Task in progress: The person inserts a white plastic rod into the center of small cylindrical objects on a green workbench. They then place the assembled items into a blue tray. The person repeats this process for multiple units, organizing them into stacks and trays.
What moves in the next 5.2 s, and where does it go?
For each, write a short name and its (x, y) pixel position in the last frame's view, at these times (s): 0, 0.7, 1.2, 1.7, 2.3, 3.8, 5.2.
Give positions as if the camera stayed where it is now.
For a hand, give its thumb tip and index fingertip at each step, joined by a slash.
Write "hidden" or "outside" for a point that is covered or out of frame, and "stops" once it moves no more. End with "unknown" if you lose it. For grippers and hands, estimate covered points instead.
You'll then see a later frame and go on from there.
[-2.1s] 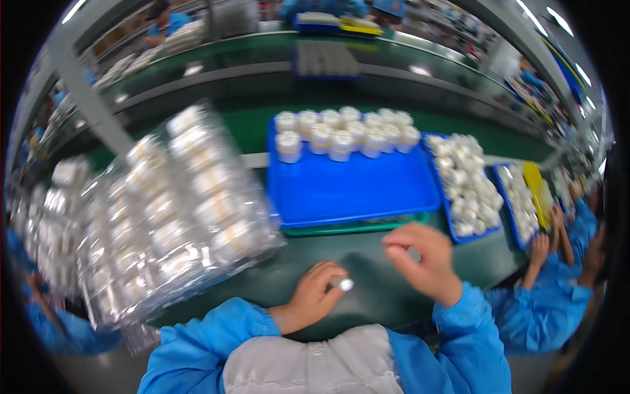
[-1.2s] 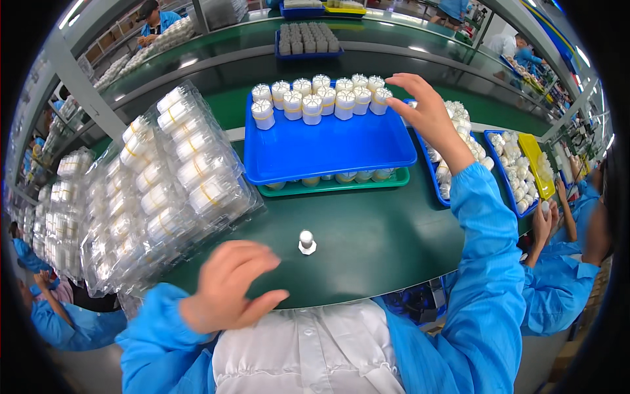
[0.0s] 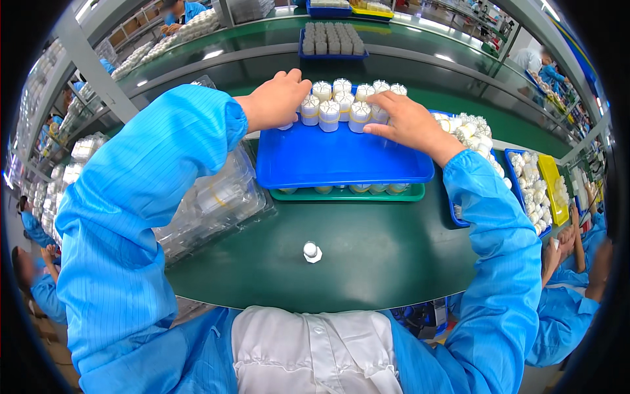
bunch of three white cylinders: (309, 112) (324, 117) (324, 119) (327, 113) (326, 198) (317, 217) (317, 221)
bunch of three white cylinders: (375, 114) (366, 118) (363, 121) (367, 117) (376, 208) (372, 211) (371, 210)
left hand: (291, 122)/(305, 88) (328, 128)/(326, 101) (332, 131)/(329, 103) (329, 124)/(326, 96) (314, 205)/(322, 169) (315, 220)/(318, 197) (287, 228)/(292, 217)
right hand: (368, 129)/(368, 100) (352, 126)/(360, 102) (352, 125)/(356, 102) (352, 124)/(358, 98) (370, 225)/(375, 192) (381, 219)/(387, 188) (354, 133)/(354, 99)

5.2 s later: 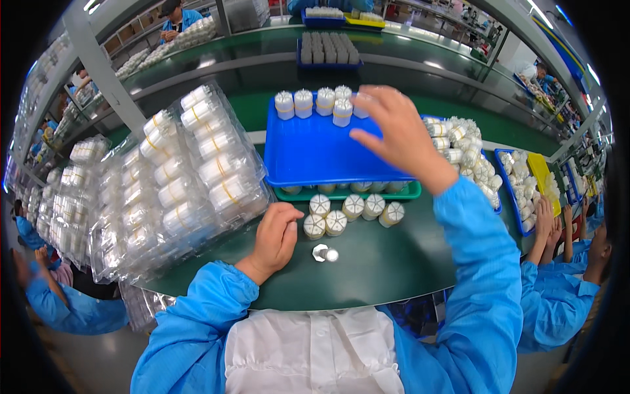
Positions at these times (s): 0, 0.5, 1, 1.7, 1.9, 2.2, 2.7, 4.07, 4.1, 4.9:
bunch of three white cylinders: (366, 105) (373, 103) (443, 172) (427, 219) stops
pair of white cylinders: (293, 104) (293, 104) (293, 104) (293, 104) (293, 104) (293, 104) (293, 104) (293, 104) (293, 104) (370, 136)
left hand: (295, 226)/(300, 215) (291, 226)/(300, 221) (282, 220)/(292, 217) (282, 220)/(291, 219) (285, 221)/(294, 219) (284, 221)/(293, 220) (293, 229)/(301, 225) (289, 227)/(297, 224) stops
right hand: (357, 135)/(358, 103) (362, 111)/(368, 93) (433, 185)/(446, 158) (435, 230)/(457, 204) (436, 226)/(450, 206) (453, 209)/(453, 194) (337, 104)/(341, 66) (366, 240)/(363, 212) (366, 212)/(365, 184) (367, 150)/(368, 110)

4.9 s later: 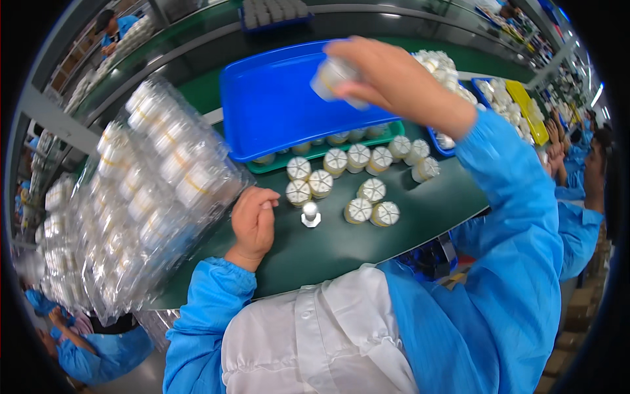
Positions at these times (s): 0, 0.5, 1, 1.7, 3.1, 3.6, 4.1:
shallow blue tray: (300, 100) (300, 100) (313, 93) (380, 11) hidden hidden hidden
pair of white cylinders: (337, 81) (399, 187) (409, 193) stops
left hand: (268, 201)/(275, 196) (267, 200)/(275, 195) (276, 199)/(283, 195) (278, 198)/(285, 195) (281, 200)/(286, 195) (271, 202)/(279, 199) (282, 202)/(288, 198)
right hand: (338, 97)/(329, 54) (397, 197)/(398, 169) (385, 77)/(388, 75) (485, 28)/(482, 19) unknown

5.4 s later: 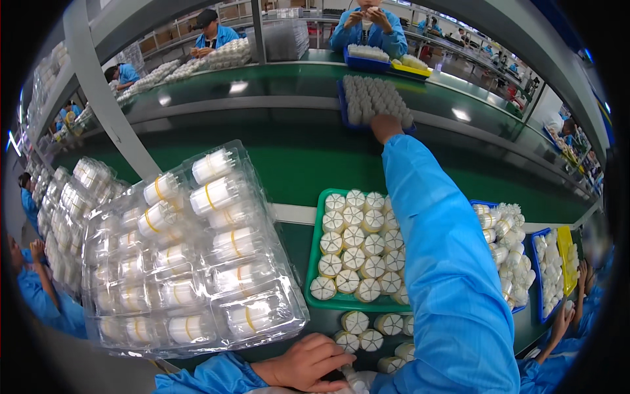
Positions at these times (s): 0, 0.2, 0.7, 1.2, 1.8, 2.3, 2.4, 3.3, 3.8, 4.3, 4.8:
blue tray of upright cylinders: (375, 102) (375, 108) (402, 139) (393, 140) (390, 143) (437, 140) (436, 169) (396, 293) stops
blue tray of heaped cylinders: (502, 251) (502, 251) (502, 251) (502, 251) (502, 251) (502, 251) (502, 251) (502, 251) (490, 260) (519, 222) (450, 210)
right hand: (377, 126)/(376, 126) (391, 134)/(388, 132) (442, 169)/(435, 163) (421, 160)/(424, 160) (440, 157)/(439, 160) (483, 140)/(477, 139) (485, 157)/(477, 153) (520, 294)/(515, 305) (508, 308)/(501, 311) (555, 266)/(552, 266) (517, 198)/(509, 193)

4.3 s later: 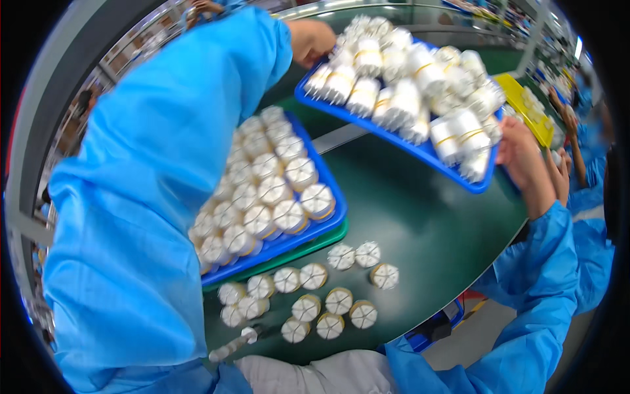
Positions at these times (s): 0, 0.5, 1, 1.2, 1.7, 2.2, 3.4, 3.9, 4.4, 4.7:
white plastic rod tool: (232, 346) (232, 346) (232, 346) (232, 346) (232, 346) (234, 327) (281, 336) (263, 364) (266, 371) (270, 362)
blue tray of heaped cylinders: (406, 97) (212, 157) (229, 184) stops
pair of white cylinders: (351, 307) (351, 307) (351, 307) (351, 307) (351, 307) (327, 297) hidden hidden hidden hidden
white cylinder with yellow band: hidden hidden hidden hidden hidden hidden (97, 268) (97, 268) (89, 264) (99, 255)
white cylinder with yellow band: hidden hidden hidden hidden hidden hidden (247, 299) (237, 312) stops
left hand: (325, 52)/(327, 56) (124, 177)/(134, 181) (148, 211)/(159, 214) (115, 219)/(125, 205) (260, 351)/(222, 322) (259, 318)/(248, 311) (258, 331)/(256, 330) (193, 371)/(191, 375) (89, 275)/(82, 260) (100, 276)/(91, 258)
right hand: (497, 123)/(493, 125) (350, 74)/(336, 76) (325, 103)/(328, 113) (376, 96)/(376, 108) (378, 331)/(401, 289) (330, 309)/(344, 282) (285, 330)/(284, 325) (272, 349)/(268, 345) (275, 357)/(274, 351) (278, 354)/(277, 347)

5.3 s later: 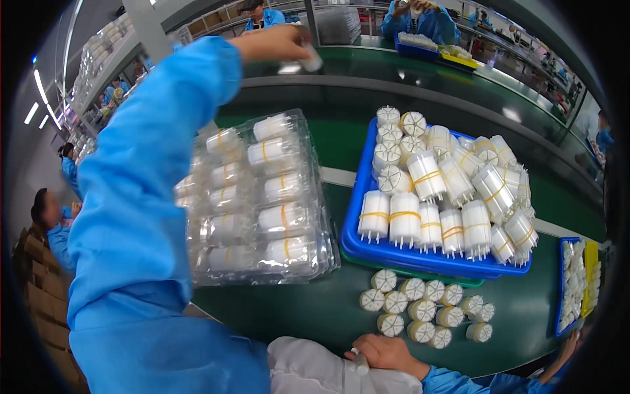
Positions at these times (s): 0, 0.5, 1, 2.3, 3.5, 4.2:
white plastic rod tool: (360, 362) (360, 362) (360, 362) (382, 333) (384, 320) (384, 322)
white cylinder with yellow band: (310, 58) (324, 124) (301, 165) hidden hidden hidden
white cylinder with yellow band: (371, 300) (371, 300) hidden (355, 300) (330, 315) (329, 314)
left hand: (302, 59)/(305, 45) (326, 123)/(331, 109) (356, 336)/(342, 322) (355, 311)/(362, 293) (322, 327)/(342, 301) (326, 327)/(338, 307)
right hand: (347, 355)/(356, 347) (359, 355)/(355, 345) (346, 352)/(356, 344) (362, 338)/(373, 330) (337, 316)/(350, 314) (342, 313)/(349, 315)

